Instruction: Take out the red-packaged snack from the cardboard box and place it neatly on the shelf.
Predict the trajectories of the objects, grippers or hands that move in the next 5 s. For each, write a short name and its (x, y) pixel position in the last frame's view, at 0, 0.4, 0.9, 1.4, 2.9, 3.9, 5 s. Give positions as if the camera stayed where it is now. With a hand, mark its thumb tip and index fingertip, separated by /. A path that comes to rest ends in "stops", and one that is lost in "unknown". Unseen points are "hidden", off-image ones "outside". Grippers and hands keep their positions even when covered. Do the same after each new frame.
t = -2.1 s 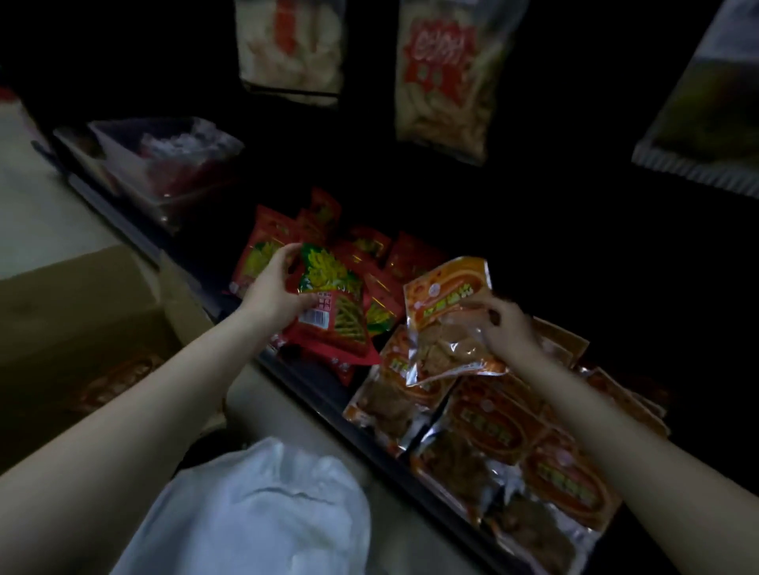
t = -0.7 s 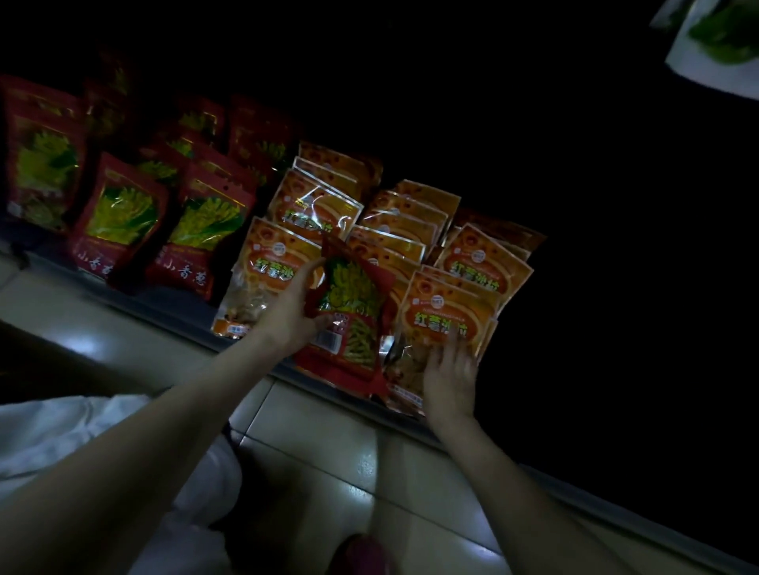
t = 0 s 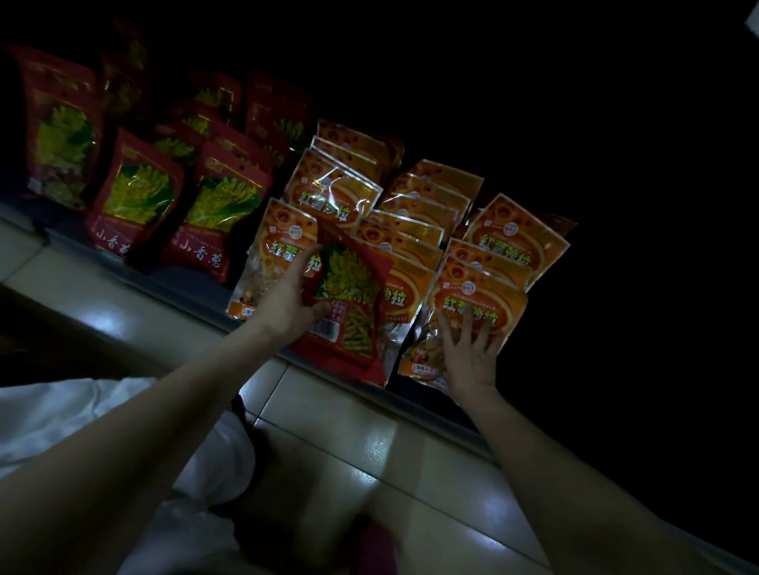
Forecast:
flat orange snack pouch: (463, 326) (453, 347) (455, 336) (455, 336) (455, 336) (455, 336) hidden
red snack packet: (344, 302) (343, 292) (217, 207) (160, 218) (199, 213) (192, 222) hidden
left hand: (330, 302)/(324, 242) (325, 296)/(317, 236) (166, 228)/(133, 159) (158, 246)/(155, 212) (160, 277)/(171, 235) (127, 245)/(141, 240) outside
right hand: (447, 364)/(445, 301) (435, 391)/(428, 325) (298, 214)/(290, 209) (209, 235)/(187, 231) (219, 250)/(191, 198) (214, 297)/(213, 249) outside

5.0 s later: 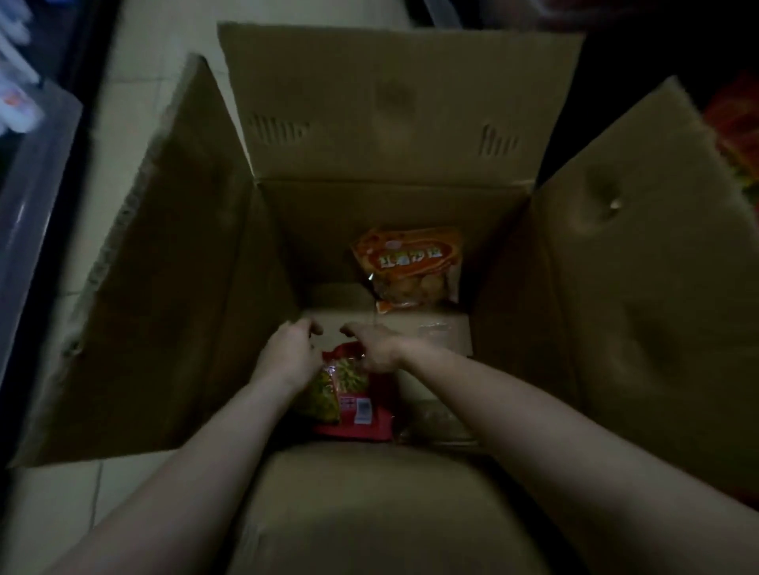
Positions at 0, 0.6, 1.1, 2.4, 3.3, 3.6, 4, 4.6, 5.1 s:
red snack packet: (344, 394) (409, 302) outside (683, 191) (673, 184) (672, 187) (667, 191) stops
left hand: (318, 346)/(320, 323) (385, 234)/(394, 276) outside/(751, 76) (618, 184)/(620, 154) (621, 233)/(642, 190) (608, 242)/(628, 186) (607, 223)/(618, 182) (556, 51)/(570, 25) (272, 320)/(265, 272)
right hand: (358, 367)/(342, 324) (436, 265)/(432, 260) outside/(756, 236) (653, 217)/(696, 228) (636, 249)/(687, 189) (618, 226)/(655, 152) (623, 243)/(683, 161) outside (374, 299)/(330, 229)

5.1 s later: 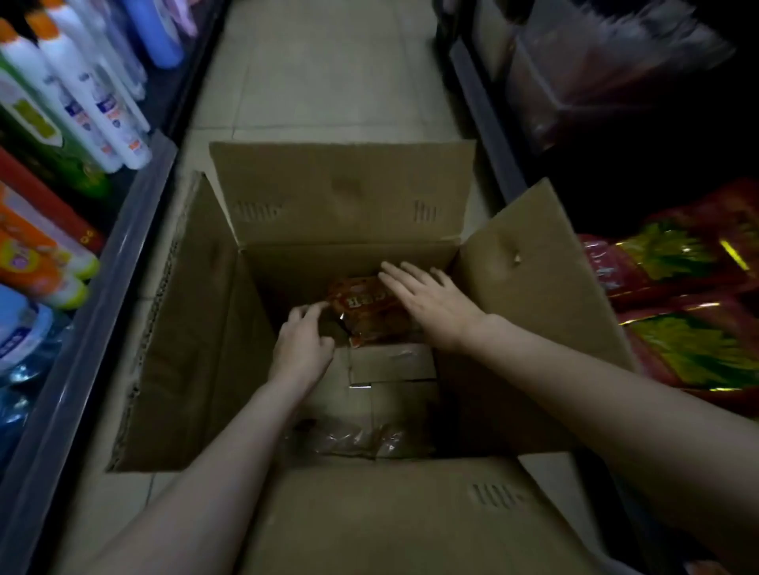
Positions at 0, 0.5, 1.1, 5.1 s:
flat orange snack pouch: (370, 308) (370, 308) (366, 302) outside
left hand: (328, 332)/(325, 295) (339, 328)/(329, 286) (332, 325)/(304, 283) unknown
right hand: (409, 323)/(380, 266) (412, 293)/(401, 256) (381, 292)/(389, 265) unknown

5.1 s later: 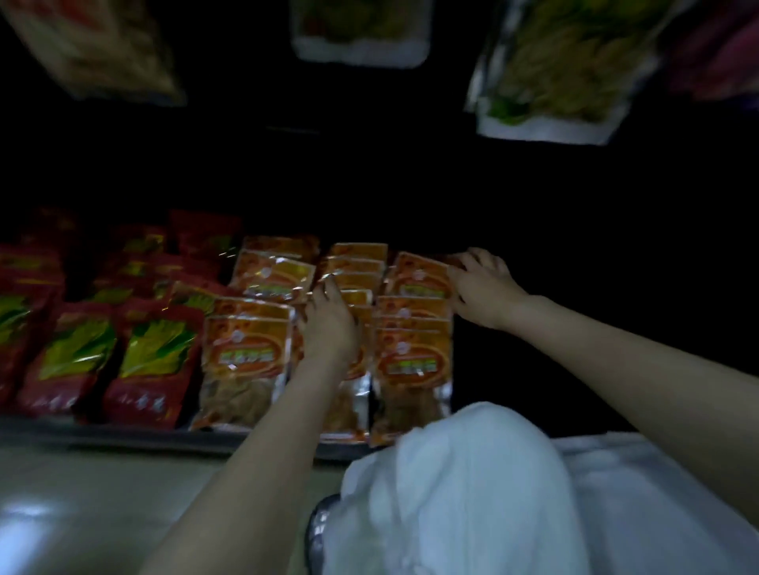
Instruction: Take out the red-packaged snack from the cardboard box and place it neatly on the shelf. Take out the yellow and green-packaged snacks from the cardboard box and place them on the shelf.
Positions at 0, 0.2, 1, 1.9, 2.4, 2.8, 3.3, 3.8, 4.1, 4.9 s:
orange and white snack bag: hidden outside outside outside outside (740, 402) (723, 394) (732, 390) (711, 386) (553, 287)
left hand: (351, 319)/(326, 285) (497, 321)/(481, 273) outside (742, 395)/(754, 364) (744, 392)/(718, 363) (701, 415)/(676, 378) (681, 394)/(647, 361) (701, 378)/(673, 368) (682, 398)/(656, 377) (536, 315)/(505, 288)
right hand: (443, 293)/(437, 263) (643, 340)/(632, 300) outside outside outside outside/(758, 406) (716, 425)/(740, 411) (735, 397)/(744, 394) (702, 390)/(705, 385) (539, 307)/(542, 293)

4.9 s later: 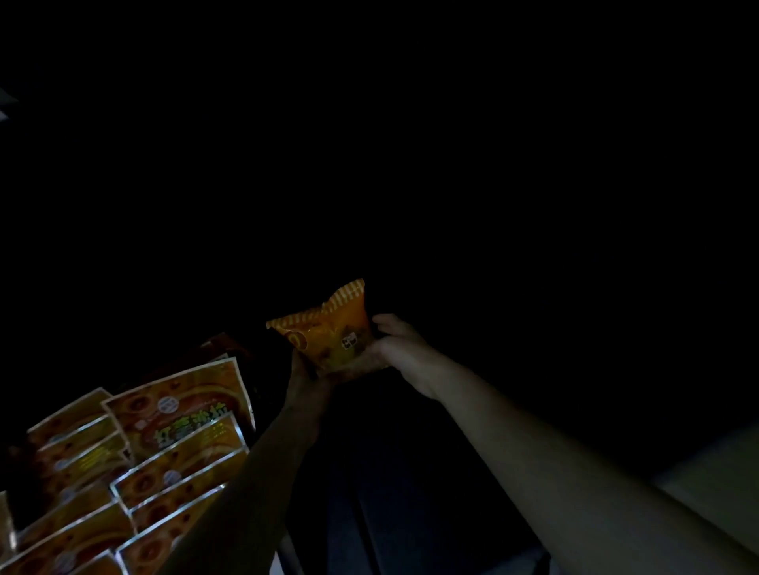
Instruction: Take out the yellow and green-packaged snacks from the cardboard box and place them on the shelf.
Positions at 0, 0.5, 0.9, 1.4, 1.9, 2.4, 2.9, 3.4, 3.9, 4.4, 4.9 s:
orange and white snack bag: (330, 338) (332, 340) hidden hidden hidden hidden hidden hidden (332, 321) stops
yellow and white snack bag: hidden hidden hidden hidden hidden hidden hidden hidden outside (364, 410) (357, 378)
green and white snack bag: hidden hidden hidden hidden hidden hidden hidden hidden hidden (504, 369) (419, 317)
left hand: (359, 365)/(322, 331) (421, 362)/(397, 341) outside outside outside outside unknown
right hand: (360, 349)/(369, 313) (565, 329)/(564, 289) unknown

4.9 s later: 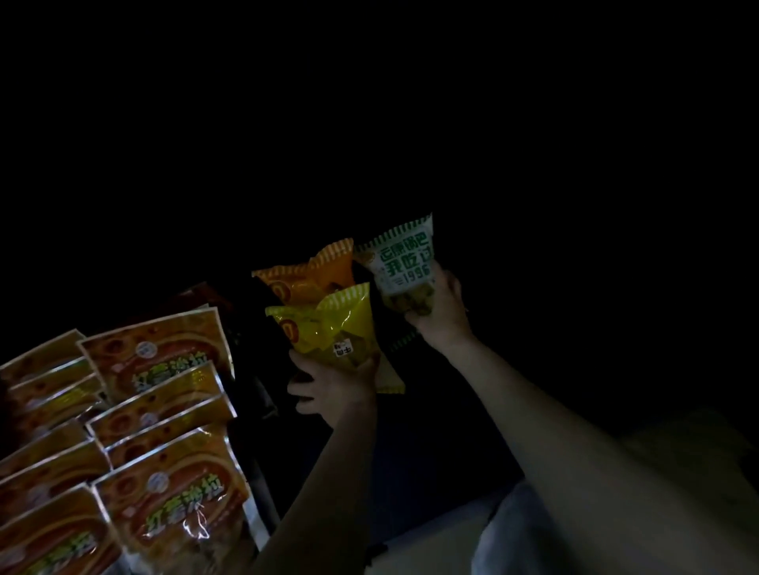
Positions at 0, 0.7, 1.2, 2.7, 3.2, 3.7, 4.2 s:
blue and white snack bag: outside outside outside outside outside (753, 189) (364, 381)
left hand: (374, 353)/(292, 352) (466, 339)/(383, 306) outside unknown
right hand: (409, 306)/(432, 256) (614, 321)/(629, 253) unknown

